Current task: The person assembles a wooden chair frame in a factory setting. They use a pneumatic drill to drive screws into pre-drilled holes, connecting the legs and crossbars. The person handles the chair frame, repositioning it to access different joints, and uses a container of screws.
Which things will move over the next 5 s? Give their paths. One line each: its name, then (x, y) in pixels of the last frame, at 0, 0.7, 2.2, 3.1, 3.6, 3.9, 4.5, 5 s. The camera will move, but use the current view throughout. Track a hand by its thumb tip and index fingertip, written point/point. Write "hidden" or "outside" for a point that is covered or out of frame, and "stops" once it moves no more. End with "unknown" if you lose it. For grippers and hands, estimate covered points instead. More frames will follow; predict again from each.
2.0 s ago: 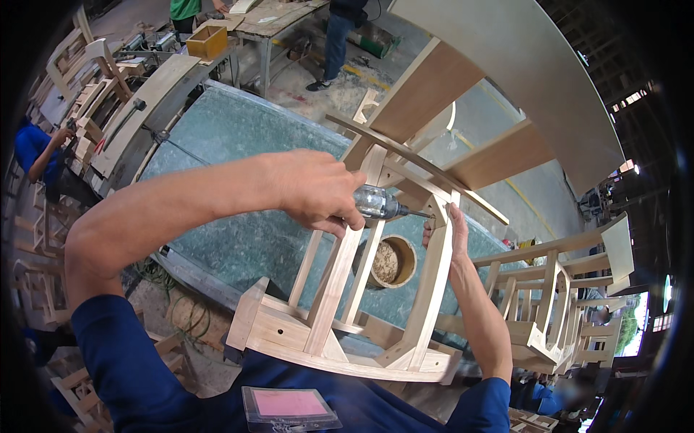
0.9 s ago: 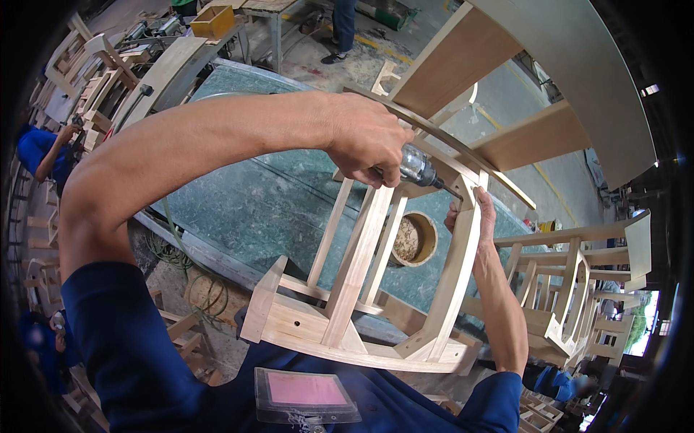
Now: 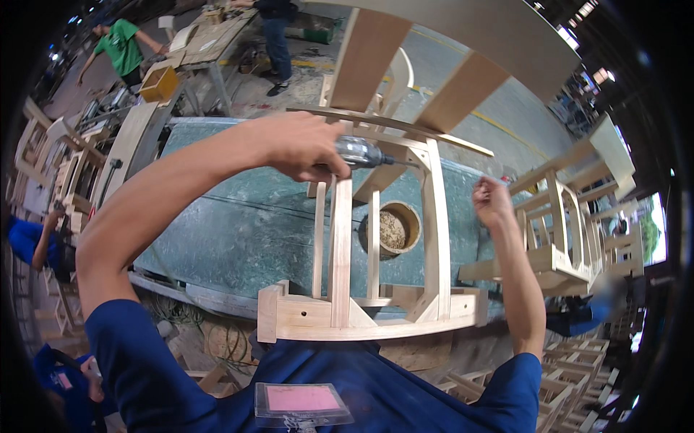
pneumatic drill: (356, 153) (344, 279) (316, 273) (319, 280) (334, 285) (337, 284) (339, 297) (343, 318)
handful of screws: hidden (460, 318) (435, 307) hidden hidden hidden hidden hidden
left hand: (319, 178)/(332, 178) (286, 306)/(309, 310) (274, 304)/(297, 286) (275, 301)/(289, 300) (296, 295)/(302, 290) (303, 295)/(306, 291) (314, 336)/(328, 326) (336, 359)/(347, 351)
right hand: (478, 176)/(476, 177) (482, 296)/(478, 285) (451, 281)/(445, 278) (477, 338)/(454, 336) (454, 324)/(441, 303) (449, 312)/(439, 298) (440, 314)/(434, 301) (444, 315)/(435, 301)

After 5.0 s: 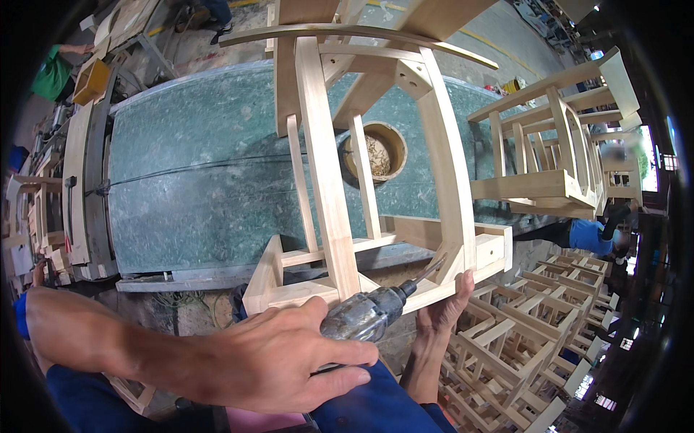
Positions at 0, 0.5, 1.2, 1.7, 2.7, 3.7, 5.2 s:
pneumatic drill: (356, 319) (359, 251) (371, 256) (372, 252) (277, 331) outside outside
handful of screws: hidden hidden hidden hidden hidden (398, 320) (410, 337)
left hand: (356, 383)/(367, 359) (307, 274)/(312, 265) (317, 281)/(324, 269) (318, 277)/(334, 267) (212, 413)/(187, 375) unknown
right hand: (470, 272)/(456, 249) (467, 270)/(457, 246) (468, 269)/(456, 245) (468, 265)/(455, 242) (311, 286)/(302, 323) (419, 299)/(393, 270) (406, 314)/(392, 330)

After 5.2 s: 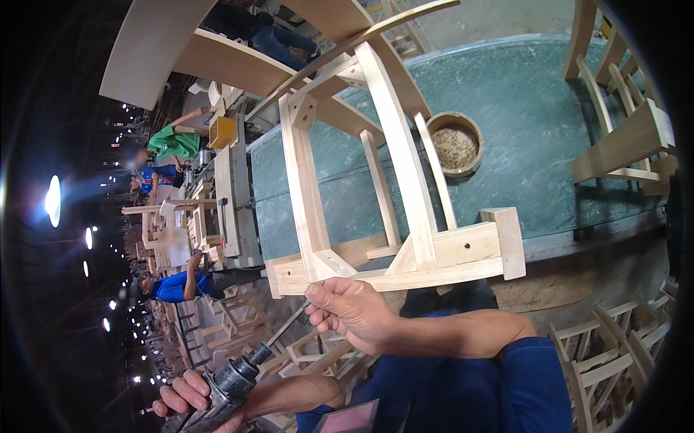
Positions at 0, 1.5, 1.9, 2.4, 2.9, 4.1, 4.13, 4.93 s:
pneumatic drill: (222, 392) (237, 126) (310, 85) (424, 109) (444, 147) (443, 173) (445, 171) (221, 396)
handful of screws: (323, 314) (376, 257) hidden hidden hidden hidden hidden (431, 217)
left hand: outside/(158, 404) (172, 91)/(237, 93) (245, 42)/(333, 73) (453, 84)/(415, 128) (491, 167)/(439, 167) (468, 210)/(434, 201) (469, 209)/(436, 200) outside/(186, 409)
right hand: (311, 289)/(306, 300) (379, 248)/(372, 255) (368, 260)/(362, 265) (369, 286)/(362, 280) (365, 305)/(357, 284) (363, 293)/(358, 259) (363, 291)/(359, 259) (428, 199)/(425, 203)

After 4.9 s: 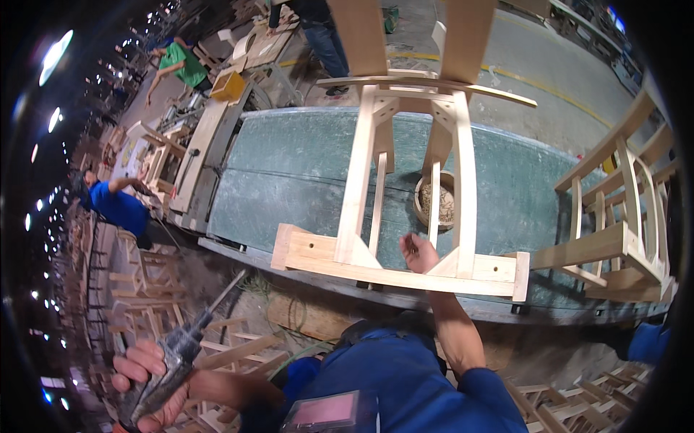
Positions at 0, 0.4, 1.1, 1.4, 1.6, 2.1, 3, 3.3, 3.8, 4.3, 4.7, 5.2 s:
pneumatic drill: (168, 368) (205, 407) (192, 412) (228, 367) (246, 350) (241, 367) (221, 371) (228, 367) (244, 372) (251, 374) (239, 384) (241, 390)
wooden chair frame: hidden (225, 358) (225, 358) (225, 358) (225, 358) (225, 358) (225, 358) (217, 361) (225, 359) (218, 358) (211, 356) (205, 360)
left hand: outside/(117, 377) outside/(167, 418) outside/(174, 401) (222, 364)/(217, 350) (246, 339)/(230, 331) (241, 374)/(215, 365) (221, 370)/(218, 368) (230, 364)/(234, 364) (244, 366)/(245, 368) (249, 368)/(253, 368) (240, 380)/(243, 380) (240, 386)/(242, 387)
right hand: (416, 233)/(412, 234) (411, 193)/(412, 196) (440, 229)/(444, 235) (398, 253)/(401, 258) (341, 305)/(341, 290) (253, 362)/(236, 360) (213, 356)/(205, 374) (204, 368)/(187, 374) (208, 364)/(208, 369) (198, 348)/(200, 355) (207, 352)/(206, 354) (206, 355)/(202, 348)

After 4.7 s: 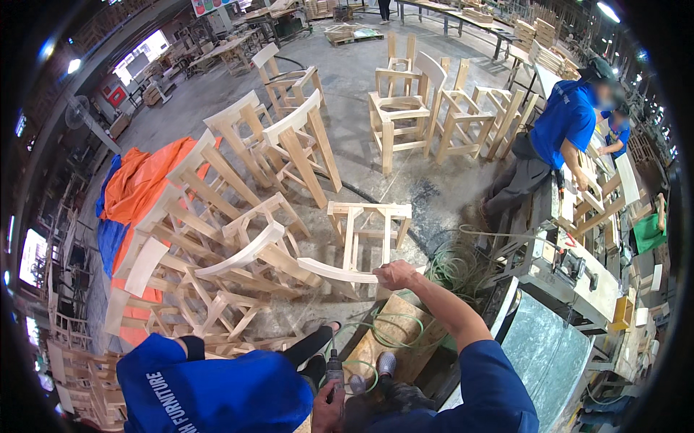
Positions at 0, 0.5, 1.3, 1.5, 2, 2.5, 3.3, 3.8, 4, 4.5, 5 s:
pneumatic drill: (334, 376) (322, 362) (317, 333) stops
wooden chair frame: (363, 249) (359, 250) (352, 273) (351, 279) (356, 272) (357, 272) (352, 279) stops
left hand: (343, 391)/(341, 383) (330, 373)/(327, 364) (316, 343)/(317, 336) (320, 342)/(322, 334) (314, 337)/(320, 329) (315, 332)/(322, 325) stops
right hand: (379, 285)/(374, 273) (375, 288)/(384, 271) (385, 273)/(393, 252) (385, 251)/(397, 237) (386, 246)/(401, 239) (387, 245)/(403, 240) (312, 260)/(332, 249) stops

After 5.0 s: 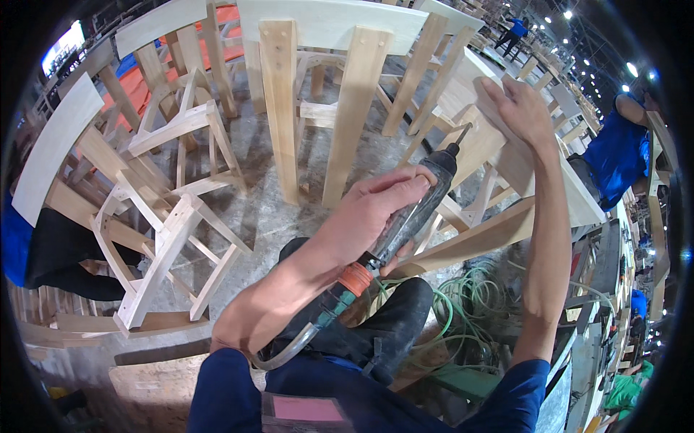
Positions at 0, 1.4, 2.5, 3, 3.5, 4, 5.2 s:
pneumatic drill: (412, 211) (388, 174) (416, 197) (411, 203) (413, 201) (408, 222) (287, 276)
wooden chair frame: (493, 168) (501, 176) (498, 173) (501, 170) (504, 172) (508, 187) (474, 195)
left hand: (423, 182)/(434, 187) (427, 141)/(426, 151) (442, 189)/(442, 187) (434, 224)/(439, 217) (435, 222)/(439, 219) (403, 243)/(410, 232) (317, 273)/(311, 283)
right hand: (484, 78)/(510, 101) (493, 77)/(505, 96) (493, 74)/(504, 89) (494, 76)/(504, 89) (498, 76)/(506, 87) (507, 92)/(516, 98) (396, 382)/(398, 382)

